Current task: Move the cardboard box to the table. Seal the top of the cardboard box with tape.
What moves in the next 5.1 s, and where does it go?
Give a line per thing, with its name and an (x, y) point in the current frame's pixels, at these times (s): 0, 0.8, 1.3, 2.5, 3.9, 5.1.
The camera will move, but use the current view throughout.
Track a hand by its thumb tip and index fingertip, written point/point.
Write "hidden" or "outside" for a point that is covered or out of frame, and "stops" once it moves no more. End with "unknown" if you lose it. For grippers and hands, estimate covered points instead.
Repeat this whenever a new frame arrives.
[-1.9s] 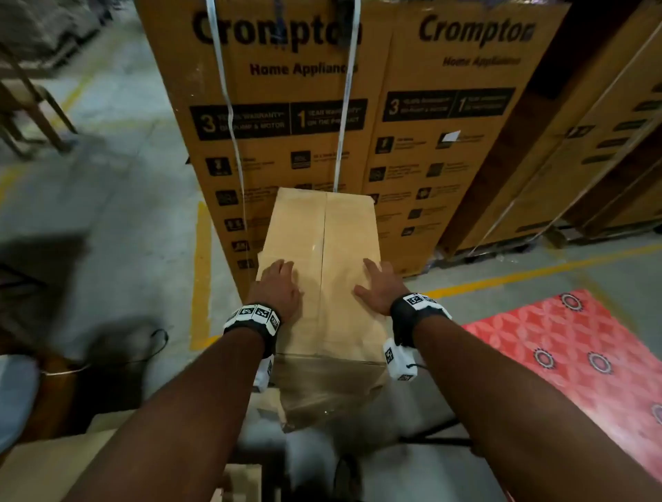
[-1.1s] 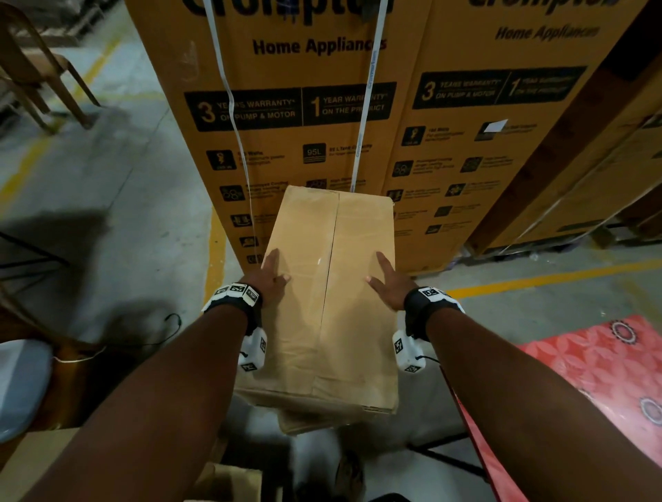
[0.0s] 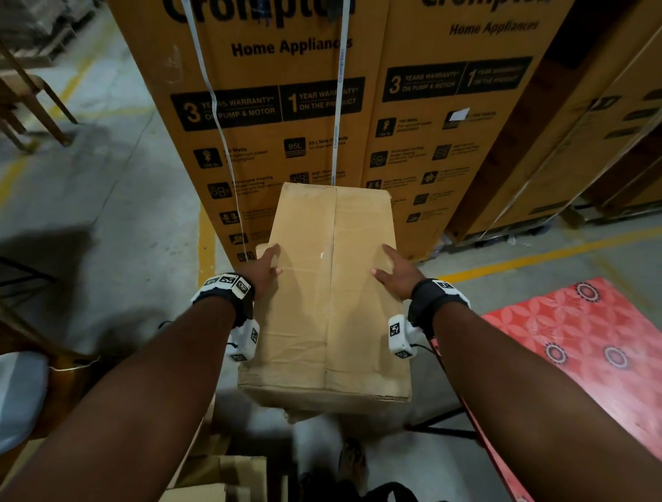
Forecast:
long brown cardboard box: (330, 296) (465, 306) (649, 431) outside outside outside
left hand: (279, 267)/(277, 245) (424, 264)/(425, 229) (650, 374)/(654, 338) outside (611, 481)/outside (601, 492)/outside
right hand: (371, 268)/(386, 244) (546, 317)/(583, 281) outside outside outside outside

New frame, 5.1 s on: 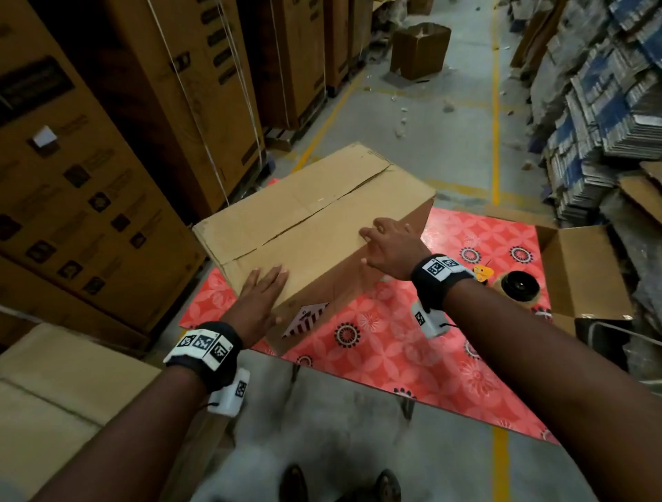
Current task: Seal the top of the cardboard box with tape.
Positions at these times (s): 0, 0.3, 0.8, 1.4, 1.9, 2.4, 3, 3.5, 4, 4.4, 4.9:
long brown cardboard box: (316, 238) (316, 232) (316, 228) (347, 224) (358, 228) (364, 227) stops
orange and black tape dispenser: (507, 288) (507, 288) (507, 288) (507, 288) (507, 288) (507, 288) (505, 298) (527, 261) (512, 176) (366, 162) (344, 157)
left hand: (277, 318)/(285, 269) (274, 316)/(283, 265) (266, 306)/(278, 258) (261, 254)/(282, 223) (303, 253)/(310, 219) (384, 264)/(390, 232) (381, 263)/(390, 230) (383, 262)/(389, 229) (393, 248)/(386, 234) (329, 178)/(346, 196) (307, 193)/(315, 186)
right hand: (362, 259)/(364, 229) (375, 247)/(380, 204) (394, 227)/(403, 189) (406, 256)/(441, 233) (426, 283)/(455, 256) (484, 306)/(509, 285) (486, 333)/(500, 337) (508, 299)/(523, 302) (489, 225)/(512, 223) (378, 199)/(399, 207) (358, 201)/(373, 194)

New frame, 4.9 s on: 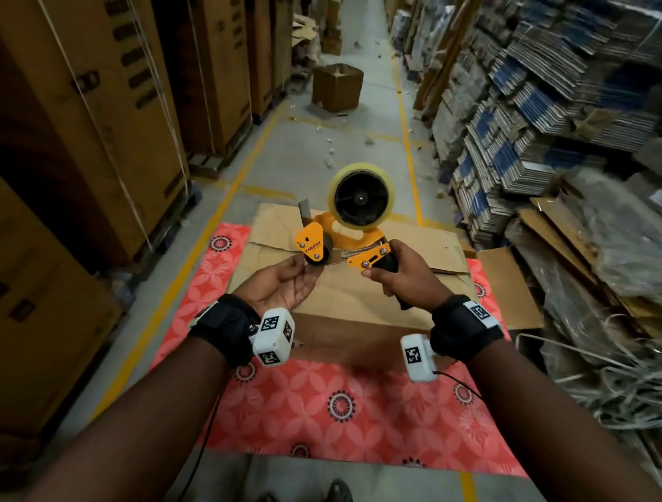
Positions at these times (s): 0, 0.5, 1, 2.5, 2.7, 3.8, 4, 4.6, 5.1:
orange and black tape dispenser: (350, 225) (358, 218) (331, 224) (300, 226) (300, 225) (355, 237) (355, 238) (409, 247) (411, 248)
left hand: (308, 265)/(314, 255) (322, 273)/(335, 269) (283, 257)/(292, 267) (237, 259)/(233, 264) (250, 241)/(245, 239) (311, 276)/(301, 253) (324, 280)/(304, 251) (324, 281)/(304, 251) (385, 298)/(365, 264)
right hand: (365, 270)/(378, 260) (380, 257)/(390, 243) (361, 253)/(370, 237) (331, 248)/(330, 239) (331, 250)/(330, 240) (388, 257)/(387, 247) (390, 257)/(388, 247) (443, 267)/(442, 257) (442, 268)/(440, 258)

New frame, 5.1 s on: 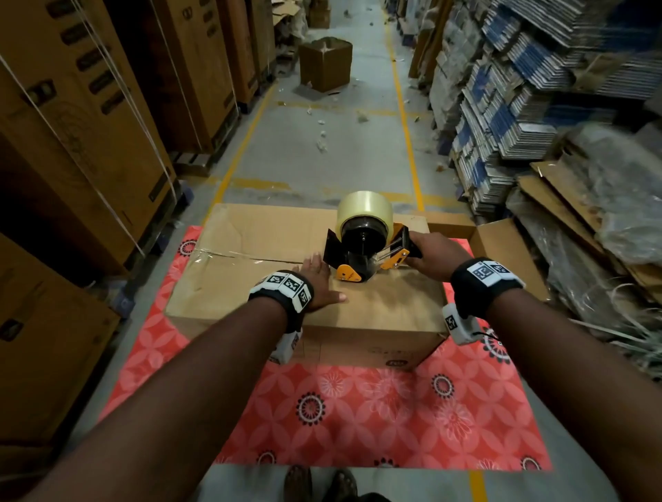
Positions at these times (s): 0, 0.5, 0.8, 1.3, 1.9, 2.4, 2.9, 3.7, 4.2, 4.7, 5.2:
orange and black tape dispenser: (367, 240) (399, 244) (419, 242) (426, 243) (456, 243) (466, 245) (458, 253) (479, 294) (478, 305) stops
left hand: (344, 296)/(324, 260) (340, 296)/(320, 258) (343, 293)/(321, 264) (398, 298)/(363, 258) (402, 298)/(378, 269) (450, 310)/(419, 263) (445, 310)/(418, 261) (446, 310)/(419, 262) (452, 309)/(420, 262) (422, 309)/(405, 264) (329, 285)/(316, 257)
right hand: (403, 259)/(402, 248) (438, 260)/(437, 250) (459, 264)/(453, 251) (469, 266)/(464, 253) (496, 267)/(488, 253) (501, 273)/(495, 259) (492, 278)/(486, 267) (478, 322)/(486, 326) (473, 279)/(470, 292) (441, 283)/(431, 271) (394, 284)/(401, 264)

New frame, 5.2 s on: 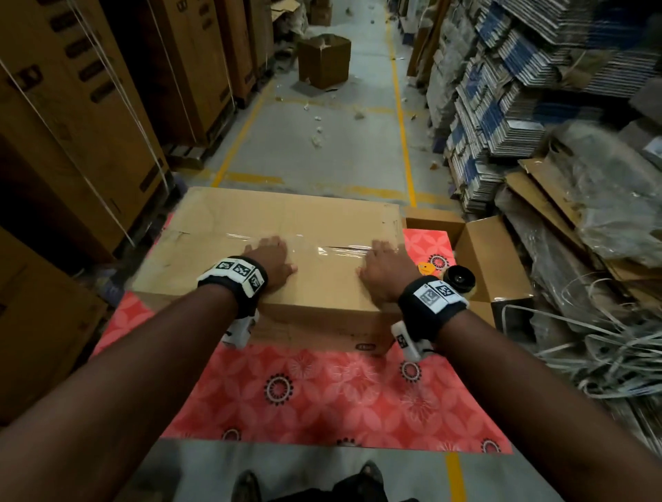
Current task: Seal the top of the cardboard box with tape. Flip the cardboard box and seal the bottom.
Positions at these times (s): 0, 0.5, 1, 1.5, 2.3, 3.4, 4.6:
long brown cardboard box: (281, 267) (281, 267) (281, 267) (281, 267) (281, 267) (262, 238) (322, 264)
left hand: (296, 267)/(285, 240) (224, 257)/(219, 231) (193, 251)/(183, 225) (170, 252)/(182, 233) (165, 240)/(153, 251) (159, 264)/(174, 250) (316, 356)/(314, 328)
right hand: (359, 266)/(368, 248) (314, 270)/(339, 248) (233, 262)/(260, 238) (179, 265)/(187, 242) (157, 269)/(185, 240) (171, 307)/(189, 265) (347, 346)/(345, 317)

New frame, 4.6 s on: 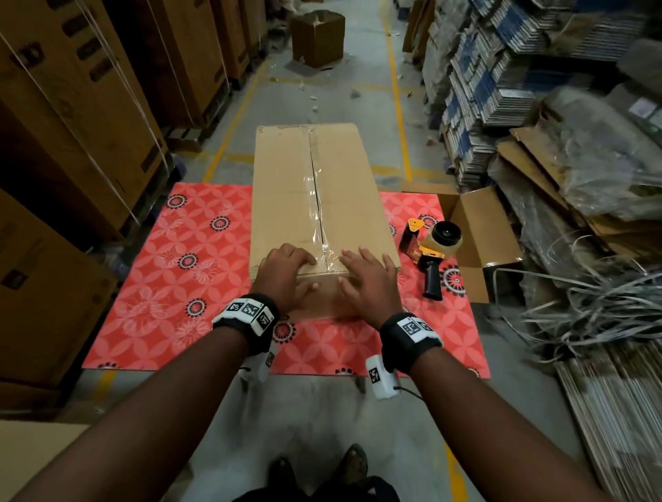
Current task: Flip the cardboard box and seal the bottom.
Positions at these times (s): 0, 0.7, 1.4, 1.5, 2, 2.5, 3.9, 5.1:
orange and black tape dispenser: (431, 249) (431, 249) (436, 244) (438, 244) (438, 227) (363, 226) (305, 244) (309, 246)
left hand: (315, 287)/(312, 264) (317, 287)/(306, 268) (324, 285)/(312, 266) (325, 286)/(311, 267) (320, 289)/(308, 266) (304, 256)/(302, 264) (239, 279)/(238, 278) (241, 264)/(237, 275)
right hand: (341, 279)/(340, 256) (389, 292)/(414, 267) (418, 285)/(427, 284) (416, 280)/(423, 281) (423, 248)/(426, 270) (376, 277)/(382, 271) (346, 280)/(359, 269) (353, 274)/(352, 264)

